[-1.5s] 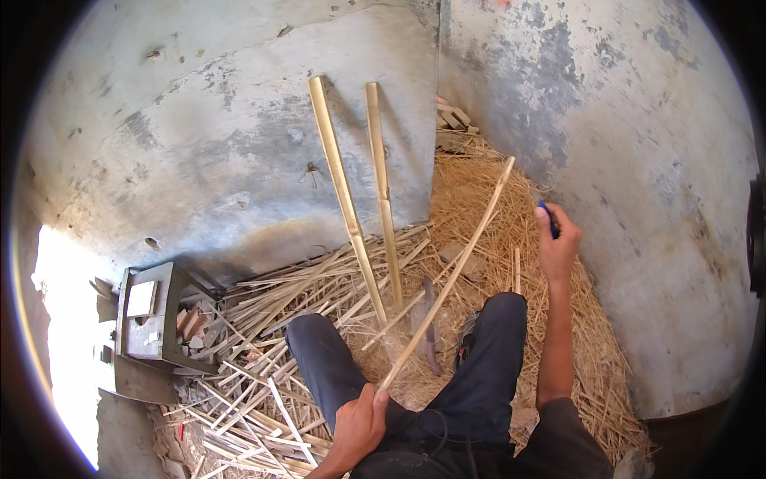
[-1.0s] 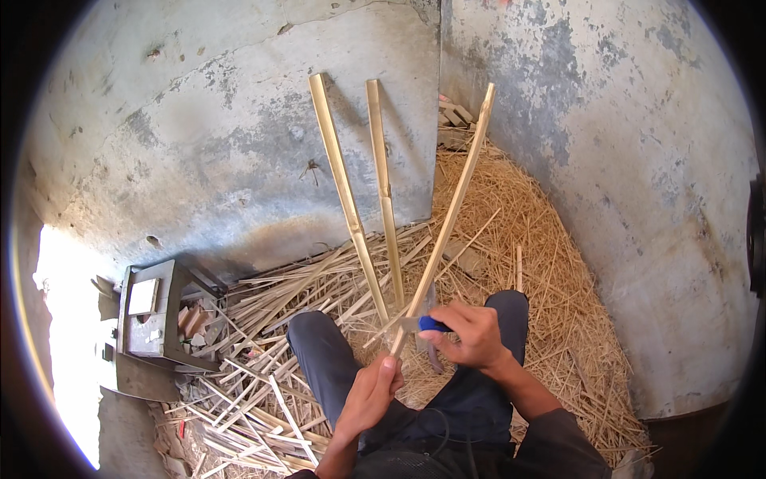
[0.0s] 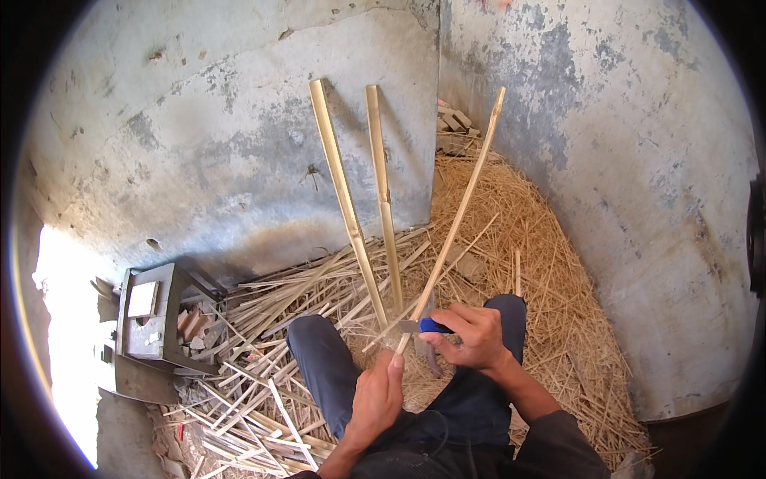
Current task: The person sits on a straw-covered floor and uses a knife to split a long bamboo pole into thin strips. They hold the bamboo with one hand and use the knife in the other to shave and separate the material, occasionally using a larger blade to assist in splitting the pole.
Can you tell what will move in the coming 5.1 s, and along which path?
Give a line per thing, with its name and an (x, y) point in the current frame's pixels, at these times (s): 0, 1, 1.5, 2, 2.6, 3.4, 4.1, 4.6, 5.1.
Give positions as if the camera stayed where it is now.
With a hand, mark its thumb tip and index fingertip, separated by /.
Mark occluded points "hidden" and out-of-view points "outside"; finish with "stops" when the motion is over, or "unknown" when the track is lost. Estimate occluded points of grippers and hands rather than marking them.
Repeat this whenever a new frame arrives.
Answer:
long split bamboo strip: (446, 248) (444, 276) (438, 307) (448, 301) (458, 258) (458, 247) (442, 262) (448, 240) (451, 245)
small blue-handled knife: (427, 326) (458, 286) (530, 227) (512, 256) (454, 324) (434, 330) (524, 251) (424, 327) (428, 321)
left hand: (398, 359)/(398, 365) (389, 379)/(384, 386) (373, 392)/(382, 413) (387, 368)/(407, 394) (400, 348)/(415, 368) (406, 341)/(412, 359) (389, 363)/(393, 378) (402, 344)/(404, 349) (403, 351)/(400, 353)
right hand: (421, 336)/(430, 317) (453, 289)/(462, 276) (521, 222)/(517, 221) (484, 259)/(479, 255) (446, 333)/(455, 315) (428, 339)/(440, 322) (513, 250)/(518, 246) (417, 338)/(428, 319) (421, 331)/(434, 313)

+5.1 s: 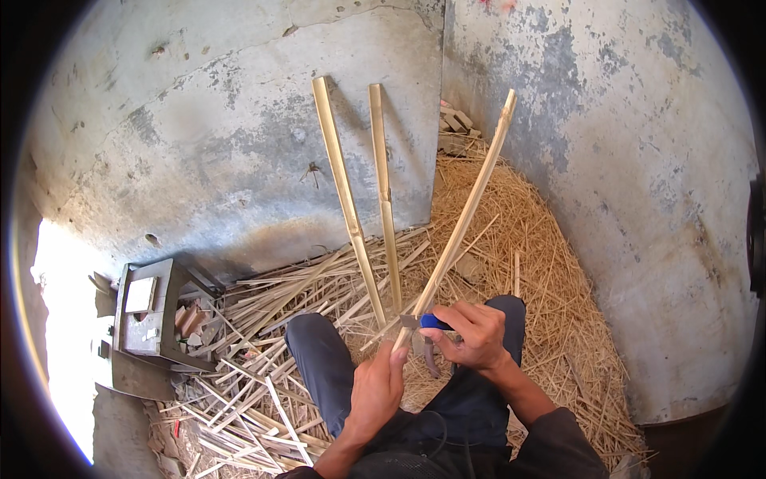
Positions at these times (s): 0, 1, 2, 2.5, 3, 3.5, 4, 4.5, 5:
long split bamboo strip: (452, 245) (430, 289) (449, 245) (453, 258) (435, 280) (426, 298) (419, 307) (413, 300) (404, 298)
small blue-handled knife: (429, 321) (503, 239) (424, 329) (450, 299) (458, 276) (480, 238) (484, 223) (479, 215) (494, 216)
left hand: (403, 350)/(400, 353) (373, 375)/(391, 383) (406, 348)/(400, 330) (406, 354)/(401, 336) (388, 370)/(384, 354) (377, 384)/(377, 372) (375, 392)/(372, 382) (368, 381)/(370, 375) (363, 375)/(350, 362)
right hand: (422, 331)/(434, 313) (496, 238)/(493, 235) (418, 340)/(428, 320) (437, 311)/(450, 296) (448, 284)/(459, 270) (470, 240)/(478, 232) (475, 220)/(483, 215) (475, 221)/(470, 228) (479, 214)/(485, 202)

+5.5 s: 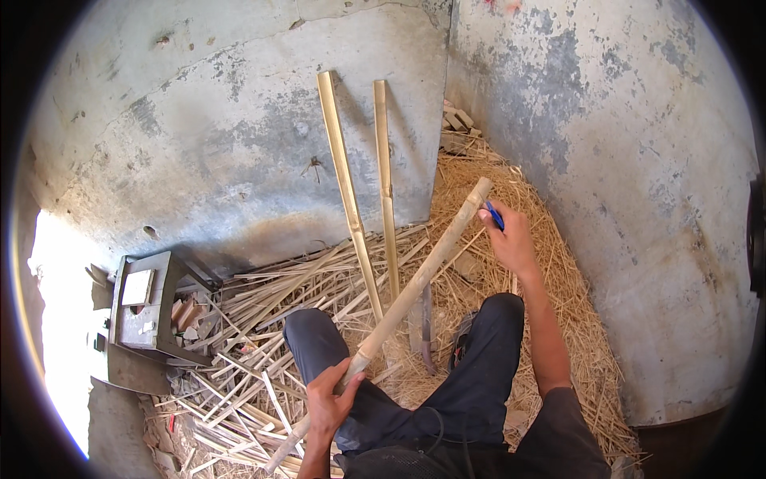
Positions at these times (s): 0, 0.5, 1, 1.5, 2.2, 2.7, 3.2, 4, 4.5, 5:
long split bamboo strip: (407, 298) (388, 281) (424, 240) (432, 233) (440, 274) (437, 234) (437, 241) (444, 277) (424, 311) (406, 256)
small blue-handled knife: (493, 213) (497, 227) (422, 318) (412, 324) (501, 242) (420, 328) (418, 328) (476, 260) (519, 207) (430, 292)
left hand: (363, 374)/(350, 359) (347, 367)/(354, 367) (374, 339)/(396, 350) (393, 341)/(392, 340) (394, 368)/(386, 367) (404, 348)/(387, 338) (403, 347)/(388, 340) (404, 356)/(394, 358) (380, 382)/(371, 391) (367, 345)/(379, 365)
right hand: (483, 212)/(483, 210) (485, 229)/(488, 220) (418, 331)/(424, 309) (411, 337)/(416, 314) (491, 243)/(493, 238) (416, 340)/(422, 318) (414, 338)/(420, 319) (467, 267)/(475, 255) (508, 206)/(513, 205) (425, 301)/(430, 287)

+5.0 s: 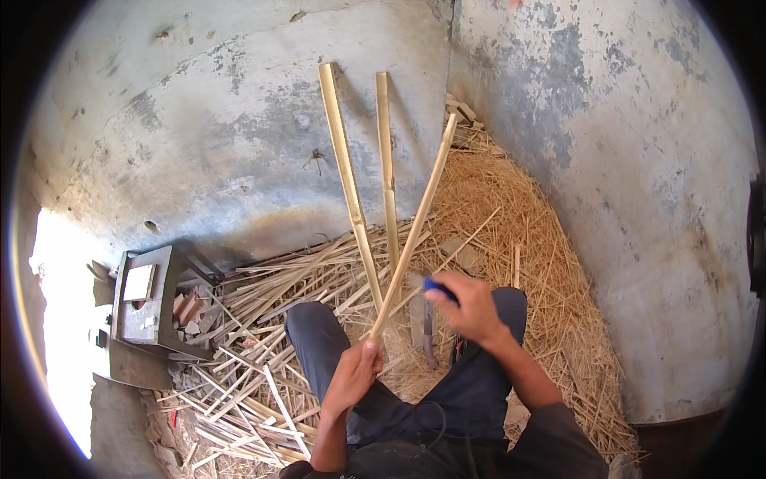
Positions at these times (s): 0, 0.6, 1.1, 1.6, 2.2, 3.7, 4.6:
long split bamboo strip: (408, 249) (434, 235) (427, 241) (417, 259) (421, 293) (437, 256) (429, 243)
small blue-handled knife: (432, 285) (412, 318) (412, 310) (421, 291) (482, 216) (472, 255) (411, 323)
left hand: (369, 339)/(381, 358) (398, 331)/(394, 330) (388, 337)/(384, 342) (376, 349)/(371, 360) (378, 378)/(368, 384) (389, 342)/(397, 362) (410, 329)/(404, 335)
right hand: (427, 294)/(432, 281) (408, 328)/(414, 309) (409, 319)/(416, 303) (416, 299)/(424, 285) (473, 218)/(481, 213) (467, 260)/(468, 251) (409, 333)/(415, 318)

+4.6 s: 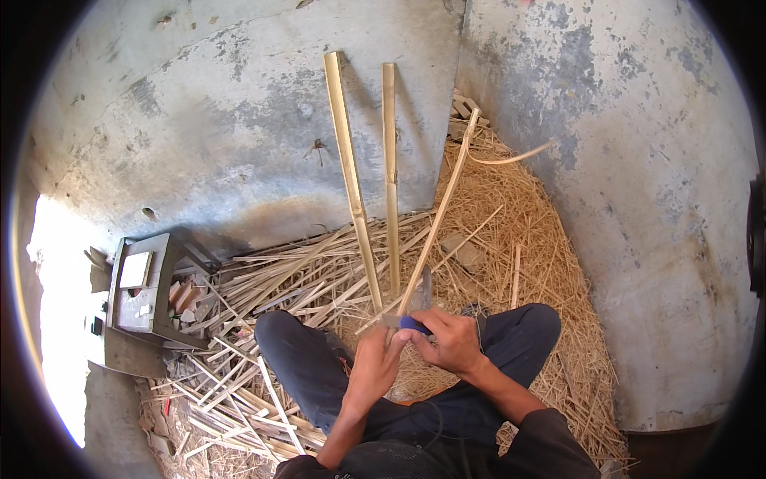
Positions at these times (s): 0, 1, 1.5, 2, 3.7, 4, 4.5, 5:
long split bamboo strip: (430, 241) (433, 248) (430, 252) (433, 277) (451, 248) (450, 239) (440, 233) (448, 252)
small blue-handled knife: (408, 322) (420, 308) (421, 303) (468, 249) (452, 286) (421, 320) (416, 321) (471, 260)
left hand: (407, 328)/(400, 333) (395, 333)/(399, 332) (388, 338)/(394, 330) (388, 358)/(391, 355) (391, 344)/(404, 355) (395, 337)/(407, 349) (391, 330)/(403, 349) (393, 343)/(398, 363)
right hand: (405, 332)/(413, 317) (414, 317)/(426, 304) (417, 311)/(429, 297) (462, 250)/(471, 240) (447, 293)/(453, 277) (414, 332)/(426, 313) (413, 333)/(424, 315) (461, 269)/(470, 259)

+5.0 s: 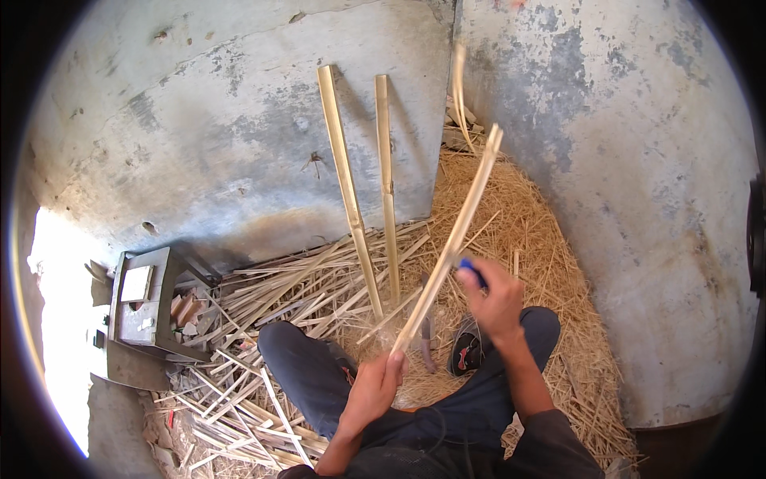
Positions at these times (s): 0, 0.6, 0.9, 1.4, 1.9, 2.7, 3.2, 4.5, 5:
long split bamboo strip: (445, 260) (448, 257) (451, 256) (452, 256) (438, 264) (426, 294) (437, 241) (436, 282) (436, 301)
small blue-handled knife: (468, 267) (427, 324) (443, 303) (439, 308) (442, 288) (487, 221) (440, 301) (482, 231) (505, 226)
left hand: (394, 351)/(400, 370) (401, 351)/(401, 361) (405, 350)/(402, 359) (407, 351)/(403, 358) (393, 359)/(388, 366) (369, 375)/(381, 392) (392, 346)/(396, 351) (402, 369)/(394, 368) (397, 388)/(387, 381)
right hand: (459, 277)/(468, 266) (422, 334)/(431, 317) (434, 313)/(446, 299) (432, 317)/(444, 303) (436, 296)/(446, 286) (487, 216)/(478, 224) (433, 310)/(440, 293) (474, 238)/(479, 230) (495, 227)/(498, 226)

